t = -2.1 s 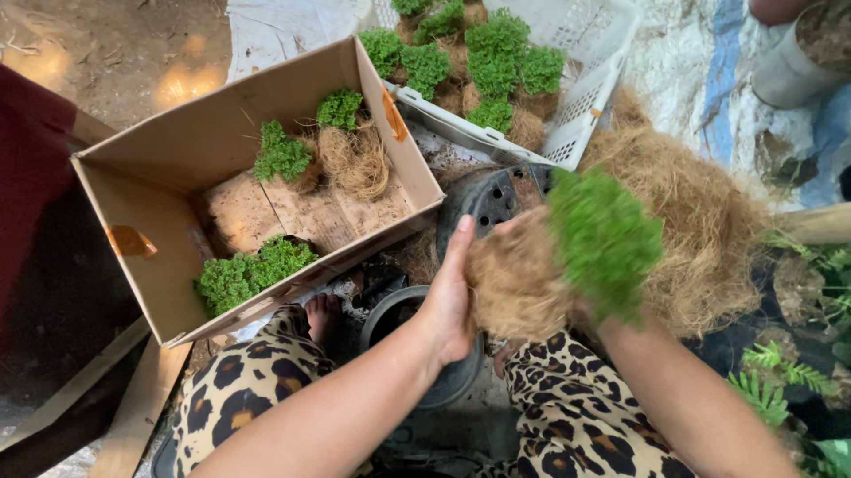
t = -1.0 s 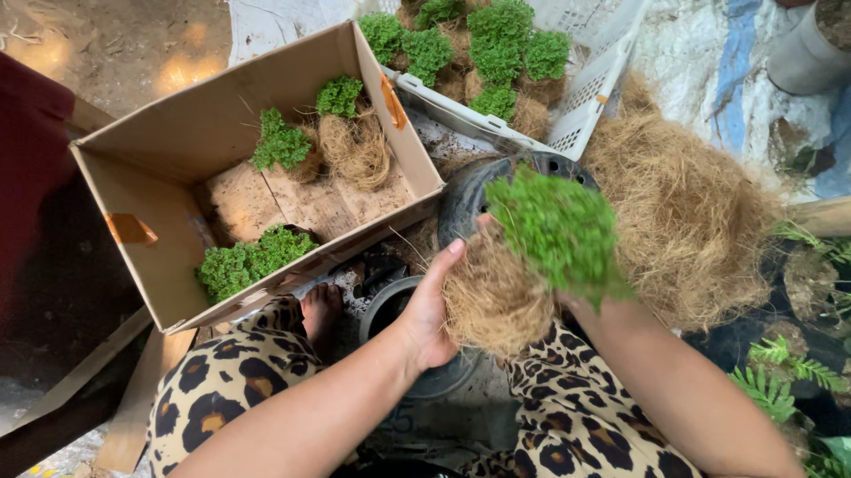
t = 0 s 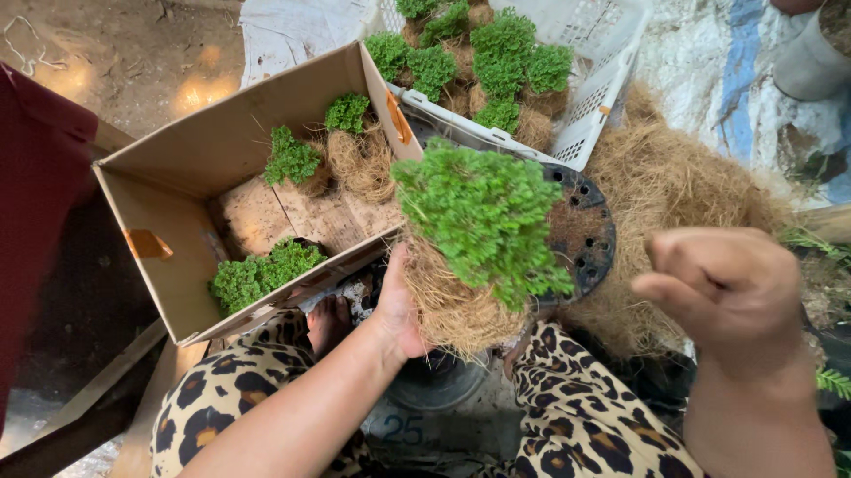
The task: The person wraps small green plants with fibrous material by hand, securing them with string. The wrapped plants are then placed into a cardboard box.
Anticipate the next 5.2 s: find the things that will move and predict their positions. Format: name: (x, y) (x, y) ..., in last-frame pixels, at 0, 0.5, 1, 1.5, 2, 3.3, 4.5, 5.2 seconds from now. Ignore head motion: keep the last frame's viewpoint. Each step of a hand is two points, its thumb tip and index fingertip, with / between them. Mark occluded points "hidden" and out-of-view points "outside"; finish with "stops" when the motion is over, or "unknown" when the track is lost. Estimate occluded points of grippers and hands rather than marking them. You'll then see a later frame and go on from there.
green plant with coir-wrapped root ball: (469, 255) (456, 232) (455, 268) (478, 306) (500, 266) (432, 258) (419, 218) (427, 223)
left hand: (403, 237)/(475, 249) (391, 227)/(453, 234) (399, 221)/(479, 242) (442, 246)/(504, 282) (411, 251)/(454, 259) (392, 285)/(458, 280) (425, 243)/(422, 216) (449, 274)/(424, 218)
right hand: (641, 296)/(716, 320) (595, 439)/(614, 431) (608, 317)/(596, 311) (475, 257)/(459, 261) (491, 246)/(475, 244) (485, 254)/(479, 260) (453, 397)/(463, 391) (499, 363)/(541, 356)

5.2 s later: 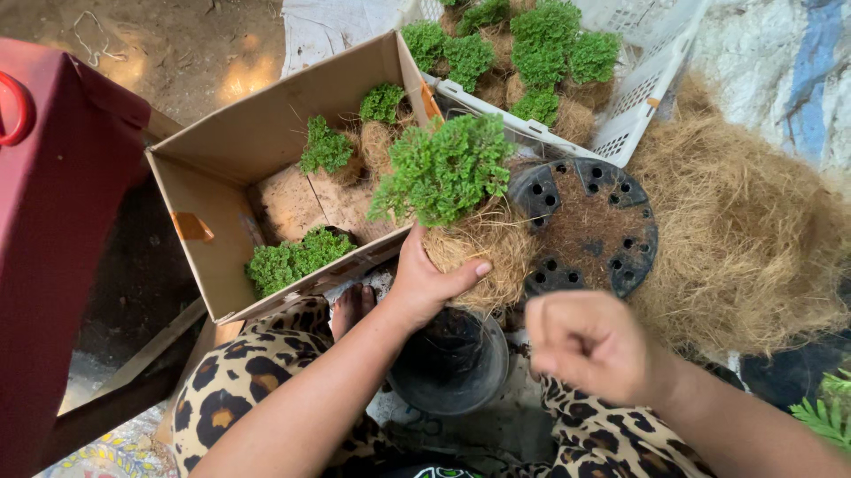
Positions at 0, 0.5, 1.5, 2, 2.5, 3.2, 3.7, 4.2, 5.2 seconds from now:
green plant with coir-wrapped root ball: (463, 216) (497, 254) (534, 275) (481, 249) (431, 196) (449, 216) (473, 242) (508, 267) (507, 261)
thin string: hidden (527, 255) (557, 255) (593, 302) (469, 306) (457, 347) hidden hidden (520, 289)
left hand: (484, 270)/(460, 212) (497, 301)/(495, 244) (498, 290)/(518, 250) (431, 270)/(497, 241) (403, 222)/(466, 200) (444, 222)/(445, 200) (475, 265)/(467, 225) (490, 300)/(488, 246) (516, 328)/(502, 248)
right hand: (532, 366)/(578, 362) (552, 259)/(579, 274) (582, 253)/(603, 280) (597, 251)/(621, 271) (480, 328)/(499, 327) (464, 399)/(476, 391) (608, 276)/(597, 309) (588, 202)/(592, 231) (572, 262)/(552, 274)

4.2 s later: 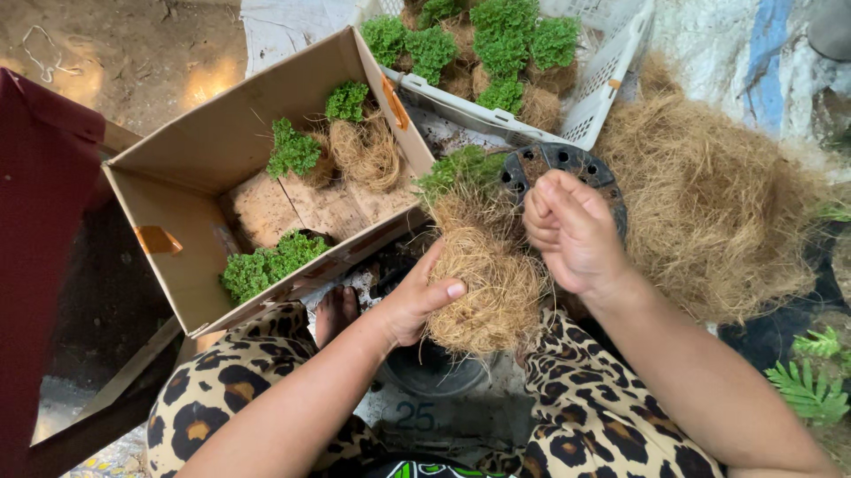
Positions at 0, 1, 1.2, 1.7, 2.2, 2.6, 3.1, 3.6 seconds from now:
green plant with coir-wrapped root ball: (479, 256) (475, 250) (472, 256) (436, 230) (416, 203) (443, 218) (449, 227) (443, 229)
thin string: hidden (483, 275) (520, 264) hidden hidden hidden hidden hidden
left hand: (462, 290)/(460, 237) (487, 315)/(471, 238) (471, 320)/(462, 242) (408, 269)/(448, 219) (414, 233)/(419, 195) (458, 255)/(433, 210) (463, 268)/(438, 216) (461, 271)/(433, 214)
right hand: (548, 185)/(554, 214) (531, 244)/(514, 258) (563, 232)/(558, 231) (482, 272)/(476, 234) (446, 340)/(441, 335) (451, 348)/(454, 338) (513, 379)/(513, 380) (500, 349)/(523, 354)

